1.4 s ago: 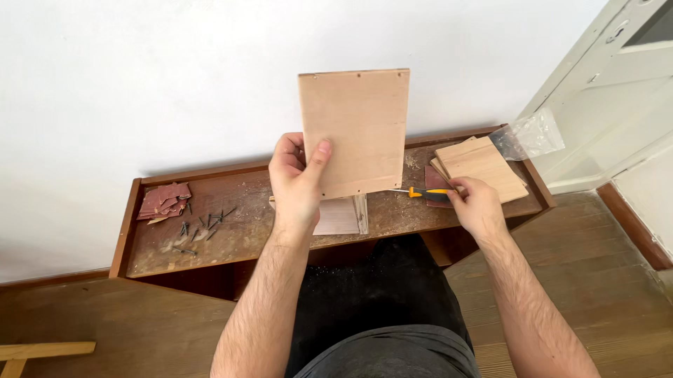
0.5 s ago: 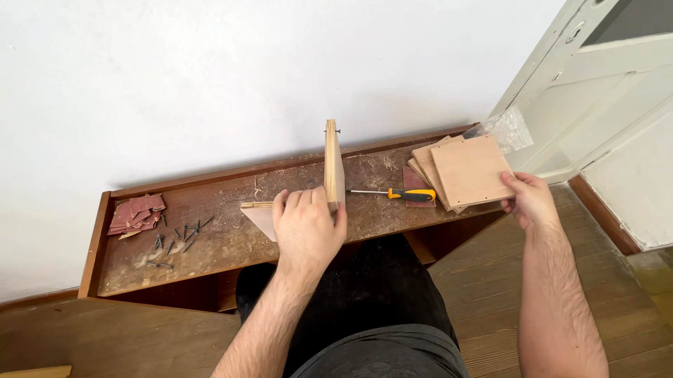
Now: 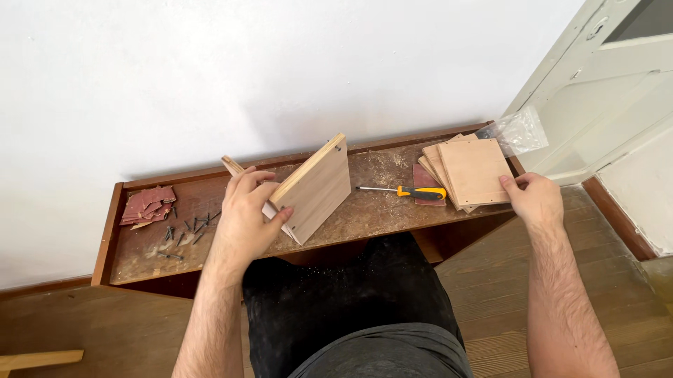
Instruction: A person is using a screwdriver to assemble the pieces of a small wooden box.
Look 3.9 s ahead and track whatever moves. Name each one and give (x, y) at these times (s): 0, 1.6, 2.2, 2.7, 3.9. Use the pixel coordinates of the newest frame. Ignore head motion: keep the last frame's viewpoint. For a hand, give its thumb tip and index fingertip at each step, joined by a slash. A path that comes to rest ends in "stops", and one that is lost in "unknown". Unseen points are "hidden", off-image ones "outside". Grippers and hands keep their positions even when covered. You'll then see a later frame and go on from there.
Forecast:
yellow and black screwdriver: (410, 192) (410, 192) (406, 190) (416, 183) (396, 187)
right hand: (501, 176)/(513, 185) (428, 200)/(432, 182) (422, 202)/(425, 185) (426, 198)/(452, 180) (412, 219)/(418, 186)

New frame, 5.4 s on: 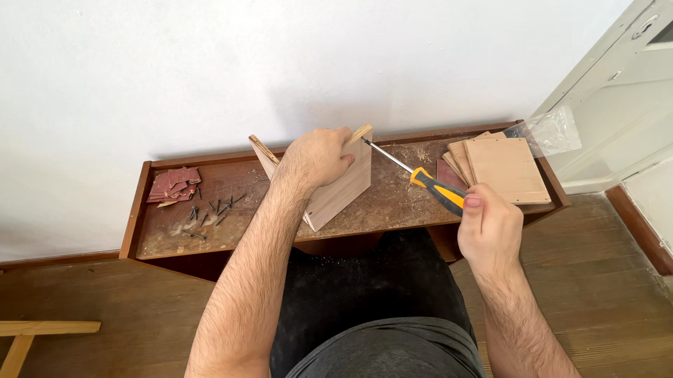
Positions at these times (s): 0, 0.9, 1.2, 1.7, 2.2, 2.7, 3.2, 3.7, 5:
L-shaped plywood box assembly: (321, 191) (311, 177) (311, 177) (311, 177) (311, 177) (311, 177) (311, 177) (311, 177) (327, 184)
yellow and black screwdriver: (426, 181) (410, 174) (408, 171) (407, 167) (411, 163) (406, 159) (404, 158) (407, 157) (458, 166)
left hand: (348, 158)/(347, 139) (452, 197)/(451, 194) (458, 200)/(463, 192) (462, 203)/(459, 186) (465, 196)/(457, 181) (459, 183)/(456, 178) (464, 181)/(462, 175) (470, 192)/(462, 178) (350, 126)/(355, 136)
right hand: (476, 198)/(462, 203) (453, 221)/(471, 200) (449, 214)/(469, 202) (452, 210)/(469, 195) (453, 205)/(469, 187) (458, 203)/(474, 182) (458, 200)/(473, 182) (458, 199)/(473, 183) (493, 190)/(509, 173)

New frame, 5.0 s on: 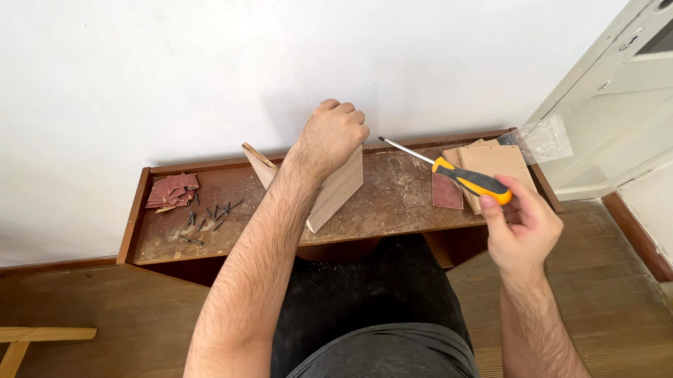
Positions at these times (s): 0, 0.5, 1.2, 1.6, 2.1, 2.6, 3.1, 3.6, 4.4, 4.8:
L-shaped plywood box assembly: (323, 189) (309, 182) (309, 182) (310, 182) (350, 199) (337, 194) stops
yellow and black screwdriver: (450, 171) (472, 183) (469, 186) (468, 189) (473, 192) (488, 197) (477, 202) (474, 194) (429, 185) (438, 183)
left hand: (346, 132)/(351, 142) (252, 128)/(249, 129) (228, 189)/(214, 186) (272, 180)/(261, 167) (311, 202)/(281, 186) (355, 229)/(314, 226) (373, 202)/(339, 200) (300, 207)/(286, 190) (318, 224)/(309, 224) (318, 223)/(308, 224)
right hand: (484, 195)/(500, 178) (508, 202)/(523, 188) (508, 201)/(522, 189) (506, 204)/(519, 190) (512, 206)/(525, 194) (527, 212)/(540, 201) (515, 217)/(527, 204) (500, 212)/(511, 203) (442, 201)/(448, 195) (437, 225)/(453, 225)

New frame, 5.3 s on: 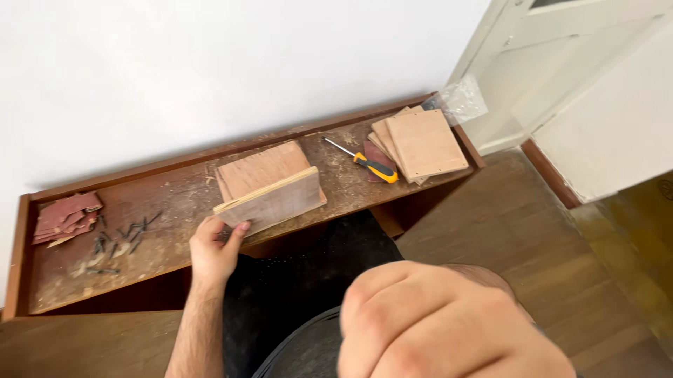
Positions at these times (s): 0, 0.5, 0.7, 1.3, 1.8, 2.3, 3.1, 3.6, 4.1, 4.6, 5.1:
L-shaped plywood box assembly: (269, 189) (267, 189) (267, 188) (274, 186) (264, 165) (256, 168) (268, 134) stops
yellow and black screwdriver: (364, 162) (364, 162) (364, 162) (364, 162) (364, 162) (361, 157) (374, 155) (354, 181) (349, 182) (339, 187) (331, 191)
black screw: hidden hidden hidden hidden hidden (310, 143) (318, 131) (313, 134) (314, 133) (313, 133) (307, 135)
left hand: (247, 224)/(238, 224) (243, 224)/(234, 225) (242, 225)/(233, 225) (254, 225)/(230, 245) (243, 203)/(241, 201) (219, 174)/(222, 186) (222, 120)/(227, 125) (215, 123)/(224, 127) (223, 128)/(226, 125) (223, 131)/(226, 126) (216, 130)/(217, 125)
right hand: outside/(419, 356) (372, 355)/(373, 348) outside/(381, 371) (343, 345)/(349, 325) (345, 199)/(355, 162) (374, 174)/(384, 153) (383, 166)/(396, 156) (366, 204)/(383, 191) (360, 205)/(378, 190) (347, 213)/(358, 199) (341, 218)/(348, 203)

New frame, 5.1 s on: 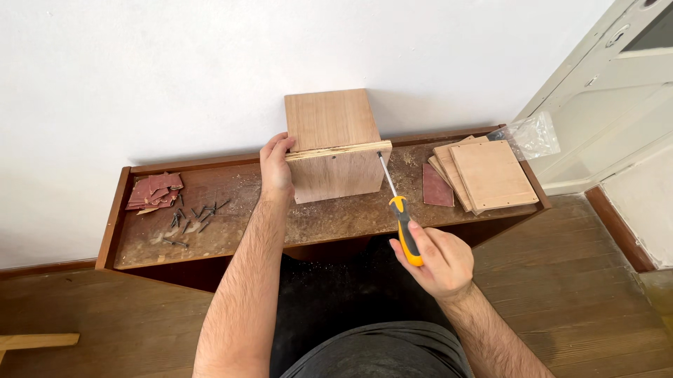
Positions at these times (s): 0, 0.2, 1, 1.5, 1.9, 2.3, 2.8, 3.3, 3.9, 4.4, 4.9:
left hand: (293, 138)/(293, 134) (279, 132)/(290, 135) (414, 212)/(420, 226) (415, 210)/(427, 224) (419, 214)/(418, 225) (422, 221)/(411, 234) (422, 224)/(415, 237) stops
right hand: (399, 237)/(409, 224) (399, 236)/(410, 222) (398, 261)/(431, 235) (419, 249)/(440, 239) (417, 254)/(433, 238) (416, 259)/(414, 247) (414, 256)/(416, 253) (415, 259)/(415, 254) (418, 265)/(414, 260) (414, 260)/(418, 248) (409, 258)/(417, 254)

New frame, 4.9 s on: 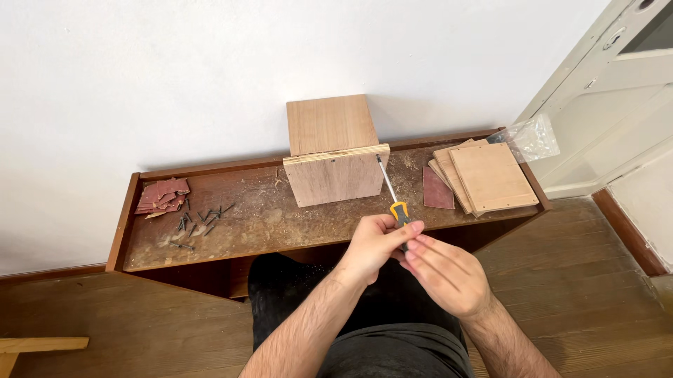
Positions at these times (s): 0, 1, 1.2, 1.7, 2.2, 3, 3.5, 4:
left hand: (421, 224)/(415, 236) (421, 218)/(416, 236) (416, 220)/(423, 234) (415, 225)/(425, 234) (413, 227)/(422, 232) (414, 217)/(416, 241) (413, 218)/(425, 232) (416, 225)/(430, 230)
right hand: (407, 259)/(414, 254) (413, 257)/(423, 246) (415, 258)/(432, 245) (401, 267)/(430, 251) (409, 269)/(421, 255) (412, 262)/(411, 256) (415, 263)/(425, 249) (413, 266)/(429, 248)

